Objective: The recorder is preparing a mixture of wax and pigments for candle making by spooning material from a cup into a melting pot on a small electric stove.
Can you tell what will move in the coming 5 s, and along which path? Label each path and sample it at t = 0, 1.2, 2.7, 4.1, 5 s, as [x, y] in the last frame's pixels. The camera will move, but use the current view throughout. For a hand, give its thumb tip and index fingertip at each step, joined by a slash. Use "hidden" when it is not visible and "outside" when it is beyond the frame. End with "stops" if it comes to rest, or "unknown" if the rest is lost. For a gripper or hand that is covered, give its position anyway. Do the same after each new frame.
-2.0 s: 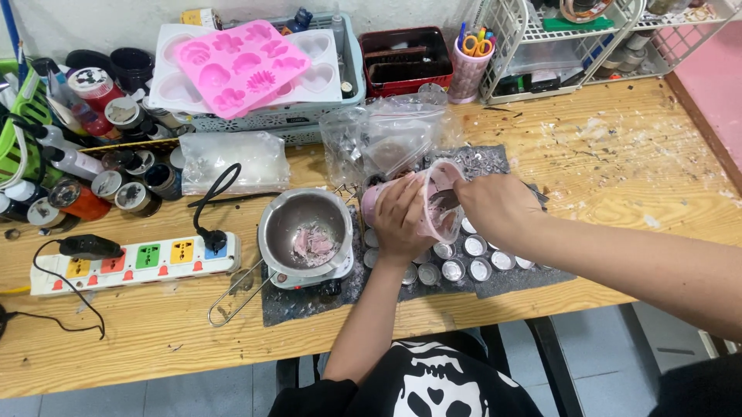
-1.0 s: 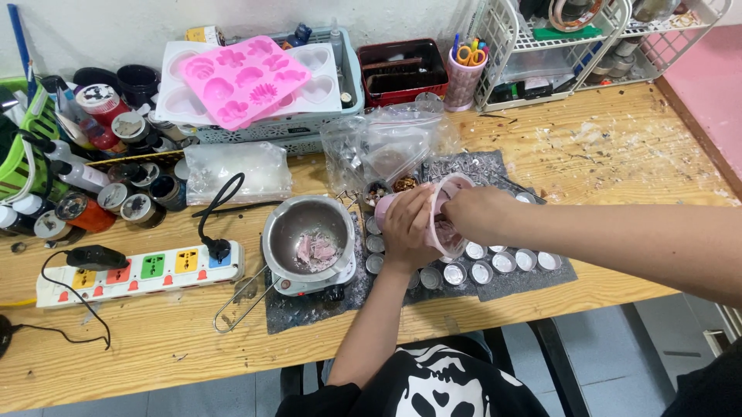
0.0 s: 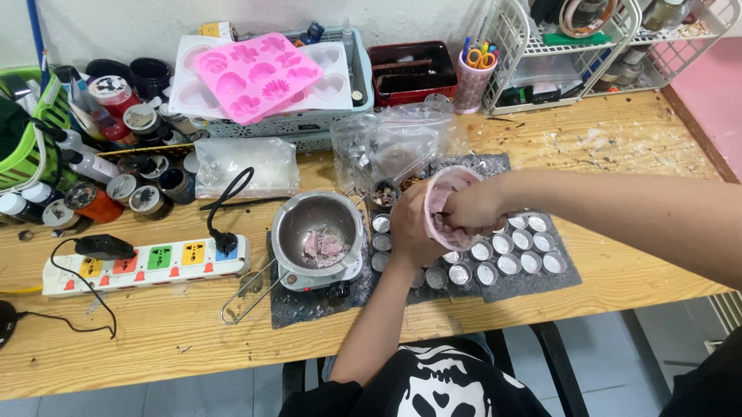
clear plastic cup of pink wax: [446, 208] [326, 179] [261, 203] [254, 202] [262, 207]
metal spoon: [446, 218] [387, 171] [336, 197] [305, 199] [331, 190]
left hand: [466, 227]/[445, 187] [386, 210]/[275, 144] [298, 221]/[267, 188] [296, 217]/[266, 190] [295, 224]/[269, 190]
right hand: [456, 228]/[461, 237] [333, 182]/[361, 196] [373, 197]/[361, 181] [341, 208]/[318, 181] [376, 192]/[352, 168]

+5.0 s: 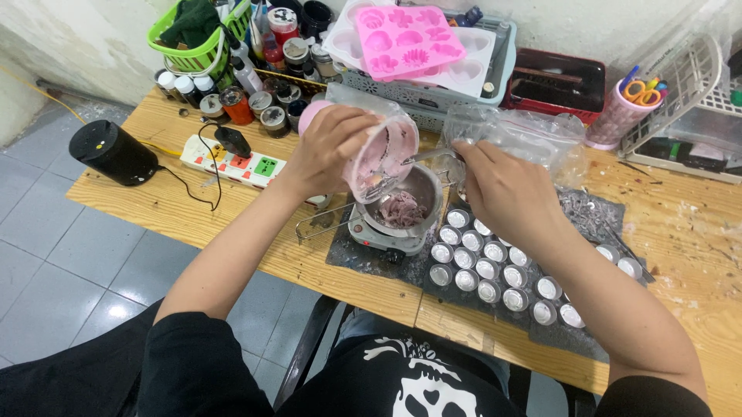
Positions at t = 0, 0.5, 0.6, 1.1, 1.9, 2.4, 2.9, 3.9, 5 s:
clear plastic cup of pink wax: [364, 148] [399, 139] [414, 128] [562, 223] [548, 229] [539, 224] [541, 239] [545, 219] [334, 149]
metal spoon: [429, 155] [435, 137] [442, 129] [581, 230] [563, 227] [536, 227] [555, 233] [609, 250] [419, 176]
left hand: [383, 176]/[377, 135] [410, 170]/[375, 105] [427, 173]/[395, 90] [579, 275]/[552, 174] [567, 257]/[538, 203] [562, 257]/[529, 196] [558, 271]/[536, 207] [565, 263]/[535, 179] [363, 183]/[334, 109]
right hand: [468, 173]/[456, 142] [464, 158]/[449, 125] [473, 153]/[459, 115] [625, 247]/[617, 214] [575, 252]/[578, 223] [544, 242]/[543, 232] [538, 251]/[528, 244] [569, 231]/[570, 247] [444, 189]/[429, 168]

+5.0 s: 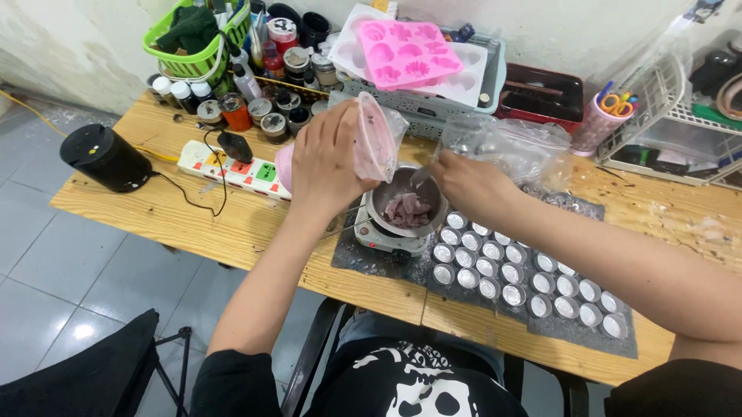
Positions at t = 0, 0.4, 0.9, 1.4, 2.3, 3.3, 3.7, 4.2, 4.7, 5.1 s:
clear plastic cup of pink wax: [351, 146] [366, 139] [509, 151] [580, 234] [555, 236] [543, 249] [547, 238] [528, 219] [536, 211] [524, 236]
metal spoon: [427, 174] [431, 176] [608, 140] [615, 230] [553, 236] [533, 241] [526, 243] [592, 228] [418, 183] [454, 172]
left hand: [376, 180]/[355, 107] [389, 171]/[366, 100] [515, 191]/[483, 113] [601, 267]/[583, 202] [569, 260]/[559, 220] [553, 271]/[550, 231] [552, 275]/[547, 208] [547, 256]/[514, 186] [534, 253]/[507, 196] [546, 258]/[526, 203]
right hand: [450, 185]/[436, 166] [442, 188]/[442, 176] [638, 158]/[633, 151] [655, 250]/[657, 240] [571, 262]/[574, 248] [525, 277]/[524, 274] [523, 251]/[520, 261] [547, 218]/[540, 229] [443, 190]/[441, 180] [474, 177]/[470, 167]

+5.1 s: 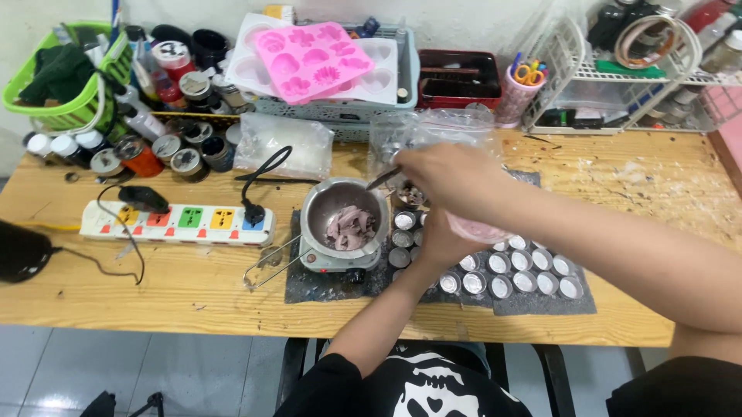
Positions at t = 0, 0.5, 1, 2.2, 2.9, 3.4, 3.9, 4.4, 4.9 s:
clear plastic cup of pink wax: [475, 220] [462, 194] [501, 193] [483, 210] [469, 207] [463, 201] [465, 205] [477, 216] [483, 200]
metal spoon: [391, 175] [543, 196] [569, 199] [528, 204] [479, 192] [469, 195] [460, 202] [466, 212] [471, 221]
left hand: [500, 238]/[470, 186] [487, 210]/[444, 167] [501, 228]/[472, 169] [493, 226]/[450, 182] [473, 212]/[441, 178] [478, 212]/[434, 182] [482, 215]/[440, 184] [488, 223]/[454, 185] [491, 230]/[461, 173]
right hand: [411, 177]/[406, 166] [527, 211]/[525, 206] [508, 246]/[525, 210] [543, 205]/[550, 216] [508, 206]/[514, 194] [499, 224]/[492, 196] [483, 228]/[478, 207] [478, 242]/[475, 227] [480, 238]/[483, 229]

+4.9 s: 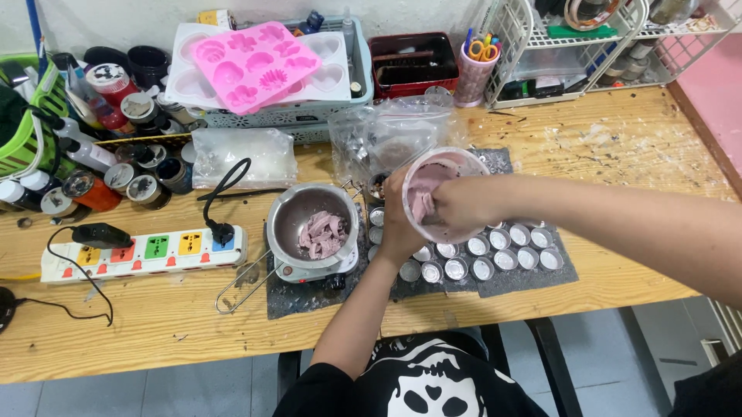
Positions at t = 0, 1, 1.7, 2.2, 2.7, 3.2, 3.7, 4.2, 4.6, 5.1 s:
clear plastic cup of pink wax: [441, 195] [442, 175] [433, 210] [440, 201] [447, 199] [445, 180] [430, 211] stops
metal spoon: [436, 215] [339, 191] [449, 197] [443, 201] [432, 204] [334, 195] [427, 186] [436, 210] [430, 212] [431, 214]
left hand: [455, 222]/[414, 172] [450, 216]/[418, 177] [446, 216]/[409, 197] [451, 212]/[413, 183] [459, 213]/[428, 174] [452, 218]/[412, 178] [448, 219]/[406, 189] [442, 215]/[407, 196] [436, 212]/[401, 191] [440, 219]/[407, 195]
right hand: [447, 232]/[448, 222] [360, 196]/[363, 187] [476, 211]/[475, 199] [448, 207]/[457, 209] [439, 215]/[446, 214] [355, 204]/[355, 206] [455, 197]/[460, 176] [465, 219]/[469, 215] [450, 228]/[449, 217] [441, 225]/[445, 212]

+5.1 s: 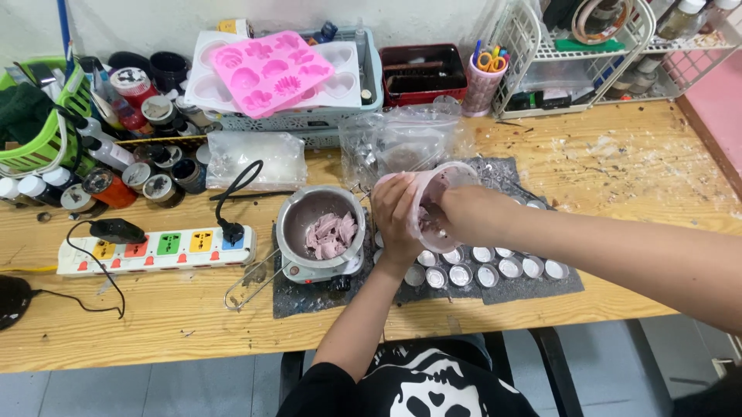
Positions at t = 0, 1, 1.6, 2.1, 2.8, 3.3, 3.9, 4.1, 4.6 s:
clear plastic cup of pink wax: [432, 205] [429, 205] [437, 209] [435, 194] [442, 177] [436, 199] stops
metal spoon: [437, 208] [433, 207] [429, 213] [445, 208] [326, 190] [458, 177] [455, 179] [452, 181] [447, 187]
left hand: [446, 213]/[412, 188] [442, 208]/[407, 187] [447, 211]/[411, 190] [452, 209]/[411, 177] [446, 214]/[424, 188] [449, 215]/[401, 176] [460, 214]/[424, 179] [457, 209]/[422, 178] [460, 214]/[418, 182]
right hand: [447, 220]/[451, 206] [460, 221]/[459, 214] [451, 230]/[453, 227] [458, 212]/[470, 219] [354, 191]/[351, 180] [481, 184]/[495, 186] [476, 194]/[480, 185] [471, 204]/[475, 192] [461, 214]/[468, 202]

